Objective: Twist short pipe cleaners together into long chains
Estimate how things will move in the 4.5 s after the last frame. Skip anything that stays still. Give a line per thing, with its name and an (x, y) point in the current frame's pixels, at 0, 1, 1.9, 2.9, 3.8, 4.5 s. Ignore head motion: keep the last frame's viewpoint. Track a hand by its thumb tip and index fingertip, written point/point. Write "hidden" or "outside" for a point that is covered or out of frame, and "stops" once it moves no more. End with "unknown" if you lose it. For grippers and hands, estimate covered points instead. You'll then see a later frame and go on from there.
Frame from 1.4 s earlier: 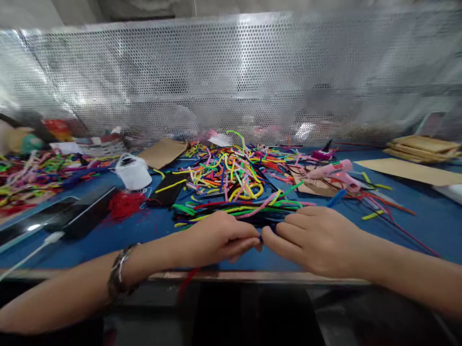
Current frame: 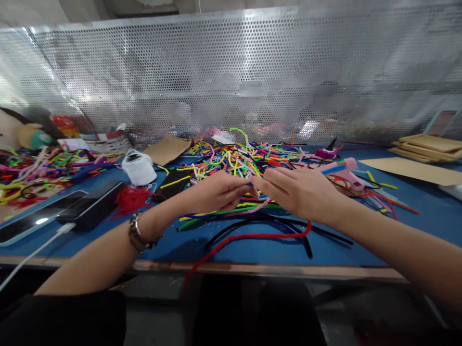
long blue pipe cleaner chain: (260, 186) hidden hidden (249, 194) (252, 221) (271, 211)
blue pipe cleaner piece: hidden (268, 168) (283, 141) (301, 172) (302, 189) hidden
left hand: (249, 190)/(239, 208) (247, 227)/(258, 219) (245, 210)/(251, 208) (246, 193)/(245, 205) (252, 223)/(237, 239) (262, 214)/(253, 221)
right hand: (264, 187)/(254, 186) (270, 170)/(270, 174) (286, 143)/(284, 147) (261, 190)/(248, 185) (261, 220)/(257, 227) (273, 211)/(280, 223)

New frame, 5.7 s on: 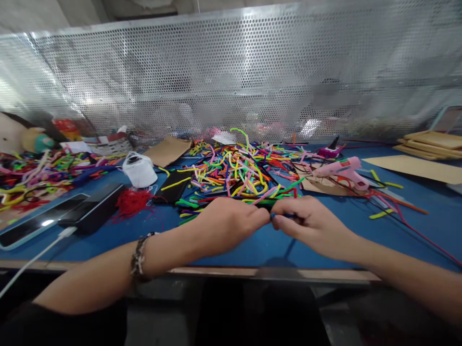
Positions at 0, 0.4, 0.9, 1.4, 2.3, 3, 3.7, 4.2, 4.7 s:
long blue pipe cleaner chain: (272, 216) (270, 220) (268, 215) (267, 224) (264, 213) (270, 227) (276, 236) (277, 247) (273, 225)
left hand: (264, 219)/(254, 230) (268, 223)/(255, 241) (261, 214)/(253, 219) (266, 225)/(250, 244) (264, 218)/(246, 232) (270, 228)/(252, 247) (267, 252)/(262, 241) (277, 249)/(256, 270) (265, 226)/(257, 225)
right hand: (271, 216)/(277, 230) (280, 222)/(272, 222) (267, 208)/(280, 230) (268, 228)/(280, 246) (278, 218)/(275, 223) (291, 235)/(274, 224) (274, 245)/(305, 256) (295, 254)/(281, 243) (276, 224)/(301, 239)

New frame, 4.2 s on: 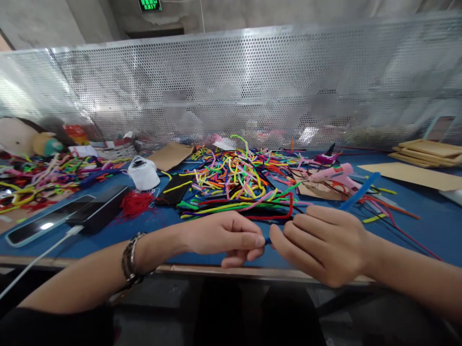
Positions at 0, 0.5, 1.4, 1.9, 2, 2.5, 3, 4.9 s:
long blue pipe cleaner chain: (268, 241) (265, 221) (266, 241) (256, 238) (257, 238) (264, 247) (256, 257) (245, 222)
left hand: (268, 243)/(249, 261) (257, 222)/(251, 222) (254, 237)/(251, 238) (256, 231)/(251, 256) (256, 233)/(251, 253) (256, 259)/(252, 249) (265, 254)/(256, 297) (200, 222)/(197, 223)
right hand: (283, 246)/(273, 238) (267, 220)/(289, 234) (265, 246)/(285, 265) (275, 246)/(267, 242) (276, 245)/(268, 241) (269, 246)/(283, 267) (282, 284)/(272, 274) (288, 210)/(295, 217)

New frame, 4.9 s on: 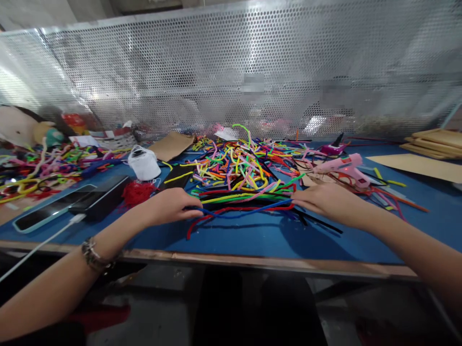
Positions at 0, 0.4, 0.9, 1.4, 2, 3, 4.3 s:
long blue pipe cleaner chain: (247, 213) (243, 214) hidden hidden (230, 206) stops
bundle of long multicolored pipe cleaner chains: (245, 201) (241, 201) (234, 208) (239, 200) (246, 199) (233, 202) (246, 190)
short dark blue pipe cleaner: hidden hidden hidden hidden hidden (199, 156) (231, 187)
left hand: (201, 212)/(198, 214) (203, 217)/(191, 201) (230, 217)/(232, 186) (231, 210)/(235, 197) (231, 164)/(228, 162) (199, 150)/(200, 155) (232, 191)/(233, 197)
right hand: (291, 202)/(298, 209) (288, 207)/(283, 197) (238, 224)/(222, 195) (245, 208)/(242, 197) (249, 211)/(246, 200) (243, 217)/(239, 201) (257, 204)/(249, 192)

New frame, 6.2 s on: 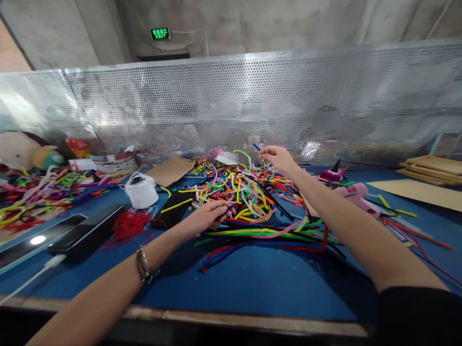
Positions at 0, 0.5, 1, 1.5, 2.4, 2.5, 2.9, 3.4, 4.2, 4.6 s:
short dark blue pipe cleaner: (230, 208) (242, 234) (245, 240) (251, 246) (254, 256) (253, 255) hidden hidden (253, 252) (253, 238)
short dark blue pipe cleaner: (258, 148) (252, 227) (279, 229) (288, 231) hidden hidden hidden hidden (258, 256) (275, 234)
left hand: (230, 207)/(232, 214) (248, 231)/(245, 240) (250, 244)/(247, 259) (255, 247)/(249, 258) (262, 255)/(252, 265) (261, 253)/(250, 263) (261, 257)/(251, 269) (262, 246)/(256, 254) (258, 249)/(260, 249) (254, 239)/(254, 239)
right hand: (256, 156)/(255, 153) (258, 235)/(254, 239) (265, 245)/(255, 248) (263, 246)/(256, 245) (266, 260)/(254, 251) (265, 259)/(257, 255) (266, 268)/(255, 257) (266, 269)/(254, 256) (263, 252)/(263, 255) (380, 181)/(375, 178)

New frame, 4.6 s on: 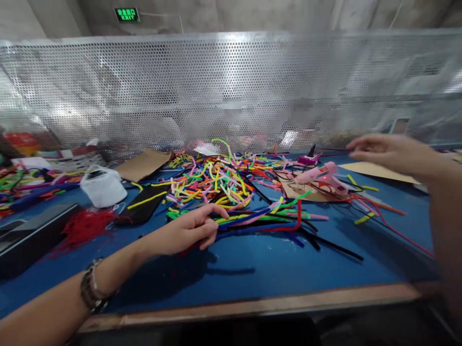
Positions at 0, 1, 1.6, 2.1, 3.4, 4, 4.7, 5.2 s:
short dark blue pipe cleaner: (224, 222) (223, 215) hidden hidden (227, 245) (227, 239) (227, 230) (228, 229)
short dark blue pipe cleaner: (247, 215) (245, 202) hidden hidden (234, 247) (232, 239) (230, 231) (231, 230)
left hand: (224, 222)/(226, 223) (222, 218)/(227, 217) (225, 233)/(232, 222) (230, 235)/(244, 223) (228, 248)/(221, 271) (234, 241)/(226, 263) (227, 236)/(221, 253) (224, 232)/(216, 246)

